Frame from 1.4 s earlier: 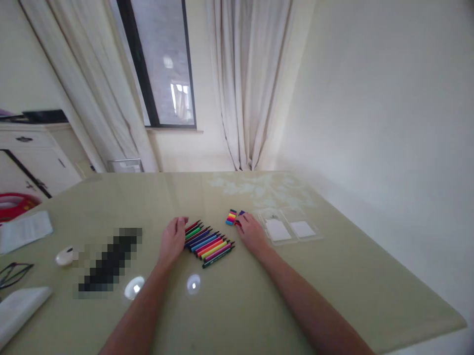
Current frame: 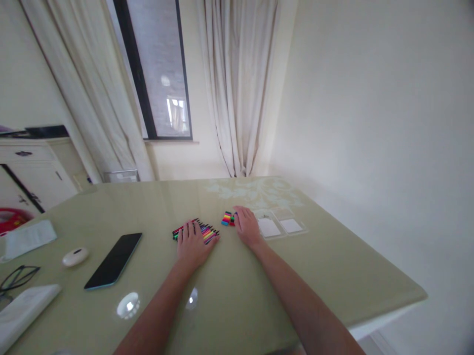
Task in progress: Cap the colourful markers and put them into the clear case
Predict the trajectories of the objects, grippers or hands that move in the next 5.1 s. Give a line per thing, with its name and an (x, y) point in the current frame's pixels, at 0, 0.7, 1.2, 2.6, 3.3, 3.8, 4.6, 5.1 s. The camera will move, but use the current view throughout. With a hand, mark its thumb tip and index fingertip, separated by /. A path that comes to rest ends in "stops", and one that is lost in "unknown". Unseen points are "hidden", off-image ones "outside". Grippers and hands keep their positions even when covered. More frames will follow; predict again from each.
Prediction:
dark green marker: (213, 240) (213, 240) (208, 227) (204, 234) (204, 221) (211, 215) (214, 219) (213, 232)
dark green cap: (228, 213) (228, 213) (228, 213) (227, 212) (230, 214) (230, 218) (226, 221) (227, 230)
left hand: (215, 237)/(195, 222) (215, 241)/(202, 223) (205, 241)/(201, 243) (211, 245)/(211, 244) (214, 234)/(214, 234) (216, 235)/(218, 234) (220, 239)/(222, 239) (205, 238)/(204, 240)
right hand: (236, 216)/(232, 209) (236, 223)/(232, 220) (239, 223)/(234, 220) (232, 209)/(232, 212) (233, 218)/(231, 216) (235, 227)/(232, 224) (231, 234)/(230, 234) (235, 236)/(233, 235)

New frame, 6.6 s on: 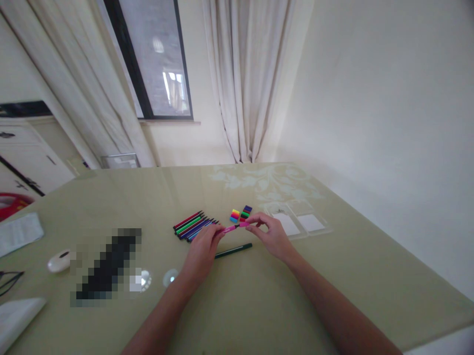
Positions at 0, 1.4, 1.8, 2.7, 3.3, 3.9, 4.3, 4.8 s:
pink marker: (227, 231) (235, 257) stops
yellow marker: (210, 236) (210, 236) (212, 238) (224, 233) (229, 236) (230, 247) (231, 251) (231, 251)
orange marker: hidden (207, 235) hidden hidden hidden (209, 234) (212, 234) (216, 228)
pink cap: (244, 224) (251, 250) stops
yellow cap: (236, 213) (235, 212) (243, 226) (242, 229) (241, 232) (248, 238) (247, 244) (247, 244)
left hand: (224, 232)/(226, 231) (242, 258)/(239, 256) (211, 236)/(210, 237) (220, 235)/(219, 236) (226, 237)/(227, 237) (208, 230)/(210, 232) (210, 234)/(208, 237) (214, 229)/(215, 229)
right hand: (245, 225)/(244, 224) (235, 207)/(236, 215) (245, 225)/(243, 226) (243, 230)/(241, 226) (243, 235)/(242, 233) (247, 240)/(245, 239) (238, 216)/(237, 219) (239, 212)/(238, 212)

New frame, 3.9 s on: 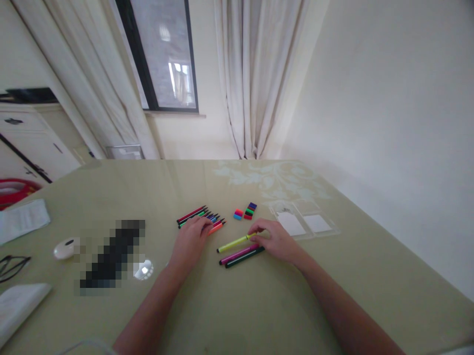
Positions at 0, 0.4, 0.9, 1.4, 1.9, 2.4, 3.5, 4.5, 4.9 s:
orange marker: (213, 230) (215, 230) (219, 225) (224, 226) (230, 231) (233, 241) (236, 248) stops
magenta marker: hidden hidden hidden hidden hidden (210, 226) (223, 224) (233, 229) (232, 246)
orange cap: (238, 212) (240, 211) (243, 208) (246, 221) (244, 228) (250, 235) (251, 239) stops
magenta cap: (238, 215) (238, 215) (238, 215) (238, 215) (238, 215) (238, 215) (248, 218) (246, 225) (247, 229)
left hand: (211, 225)/(214, 227) (213, 230)/(211, 232) (218, 225)/(218, 224) (222, 227)/(223, 226) (226, 231)/(229, 232) (207, 219)/(210, 219) (220, 227)/(220, 225) (226, 232)/(229, 232) (230, 237)/(230, 246)
right hand: (251, 237)/(249, 237) (242, 213)/(241, 216) (243, 209)/(242, 209) (246, 221)/(244, 220) (244, 228)/(241, 226) (251, 235)/(248, 235) (248, 219)/(246, 219) (244, 227)/(243, 227) (237, 230)/(232, 227)

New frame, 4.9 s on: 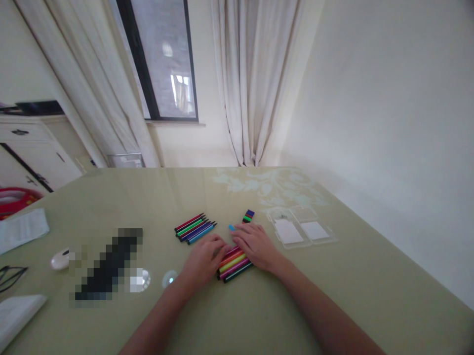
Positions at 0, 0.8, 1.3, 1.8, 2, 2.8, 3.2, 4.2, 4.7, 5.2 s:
light blue marker: (201, 234) (219, 233) (221, 234) (229, 238) (228, 239) (226, 251) stops
red marker: (189, 222) (189, 222) (189, 222) (189, 222) (189, 222) (189, 222) (190, 222) (220, 225) (227, 229) (228, 242)
light blue cap: (232, 228) (243, 229) (242, 228) (242, 235) (241, 235) (241, 242) stops
red cap: (245, 224) (245, 224) (245, 224) (245, 224) (245, 224) (246, 227) (248, 227) (243, 225) (242, 229) (241, 236)
left hand: (228, 245)/(228, 255) (214, 235)/(215, 234) (217, 235)/(217, 235) (222, 238)/(225, 238) (224, 241)/(226, 239) (181, 224)/(182, 222) (177, 226)/(178, 227) (210, 225)/(210, 222) (214, 230)/(215, 225) (224, 243)/(225, 244)
right hand: (235, 238)/(230, 234) (242, 231)/(243, 228) (242, 230)/(241, 228) (241, 234)/(239, 234) (242, 230)/(240, 232) (250, 229)/(248, 228) (250, 229)/(249, 230) (246, 227)/(243, 225) (247, 228)/(243, 229) (254, 225)/(246, 220)

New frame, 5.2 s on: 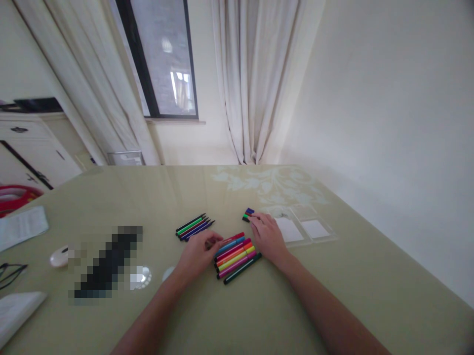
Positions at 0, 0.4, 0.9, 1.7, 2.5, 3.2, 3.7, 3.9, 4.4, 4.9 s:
black marker: (190, 223) (192, 222) (198, 216) (223, 225) (229, 229) (224, 240) stops
bright green marker: (192, 226) (192, 226) (192, 226) (192, 226) (192, 226) (192, 226) (194, 225) (193, 226) (192, 225) (214, 221)
black cap: hidden (246, 221) (248, 223) (244, 222) (244, 225) (238, 232) stops
left hand: (224, 241)/(225, 242) (183, 224)/(183, 224) (190, 220)/(192, 218) (212, 227)/(213, 222) (218, 233)/(220, 231) (183, 226)/(183, 228) (186, 225)/(188, 228) (184, 220)/(188, 220) (183, 228)/(185, 231) (206, 225)/(207, 222)

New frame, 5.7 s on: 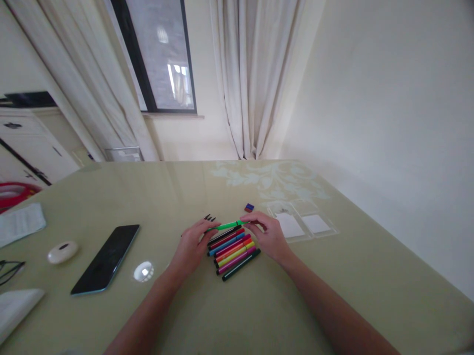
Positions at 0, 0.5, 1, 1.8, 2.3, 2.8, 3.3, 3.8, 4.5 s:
brown marker: hidden hidden hidden (199, 215) (223, 223) (229, 228) (226, 232) stops
dark blue marker: (197, 227) (197, 227) (197, 227) (197, 227) hidden hidden hidden (197, 228) (222, 225)
brown cap: (248, 210) (248, 210) (247, 210) (250, 215) (245, 218) (242, 225) (238, 227) (237, 226) hidden
dark blue cap: (249, 208) (249, 208) (249, 208) (249, 208) (249, 208) (249, 208) (248, 208) (251, 216) (244, 221)
left hand: (216, 229)/(222, 226) (217, 230)/(222, 227) (214, 230)/(218, 230) (192, 219)/(193, 220) (213, 226)/(218, 225) (218, 230)/(223, 230) (218, 232)/(219, 232) (191, 228)/(193, 231) (214, 228)/(216, 227)
right hand: (246, 223)/(241, 221) (244, 226)/(240, 224) (255, 219)/(246, 210) (250, 218)/(246, 217) (246, 219)/(245, 218) (243, 226)/(243, 225) (254, 217)/(246, 206) (253, 218)/(251, 215) (244, 223)/(240, 221)

